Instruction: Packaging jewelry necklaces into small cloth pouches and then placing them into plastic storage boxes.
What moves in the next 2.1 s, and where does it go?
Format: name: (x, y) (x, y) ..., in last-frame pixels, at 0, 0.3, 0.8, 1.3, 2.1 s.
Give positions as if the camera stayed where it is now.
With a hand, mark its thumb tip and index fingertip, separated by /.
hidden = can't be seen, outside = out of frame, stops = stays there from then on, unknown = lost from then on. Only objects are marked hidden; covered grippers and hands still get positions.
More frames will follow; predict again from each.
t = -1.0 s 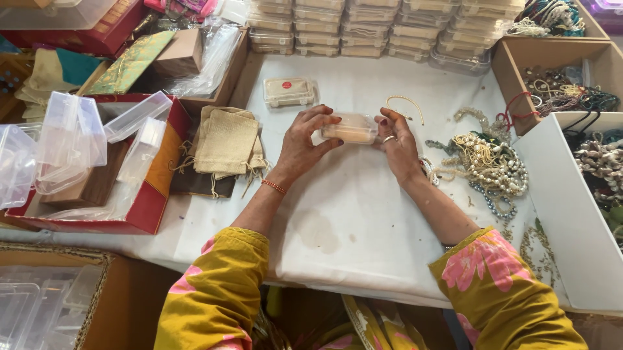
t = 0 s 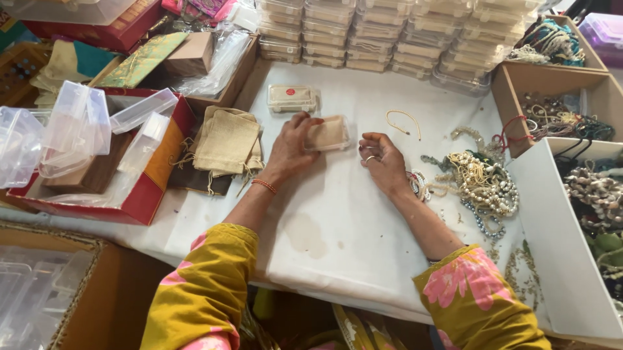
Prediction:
clear plastic box with beige pouch: (326, 134) (304, 101) (287, 86) (273, 67) (275, 52)
clear plastic box with red sticker: (293, 98) (293, 98) (293, 98) (280, 80) hidden
left hand: (317, 156)/(320, 123) (295, 119)/(297, 88) (298, 114)/(303, 79) (278, 77)/(291, 61) (300, 79)/(282, 47)
right hand: (363, 150)/(364, 136) (359, 151)/(358, 147) (354, 149)/(352, 146) stops

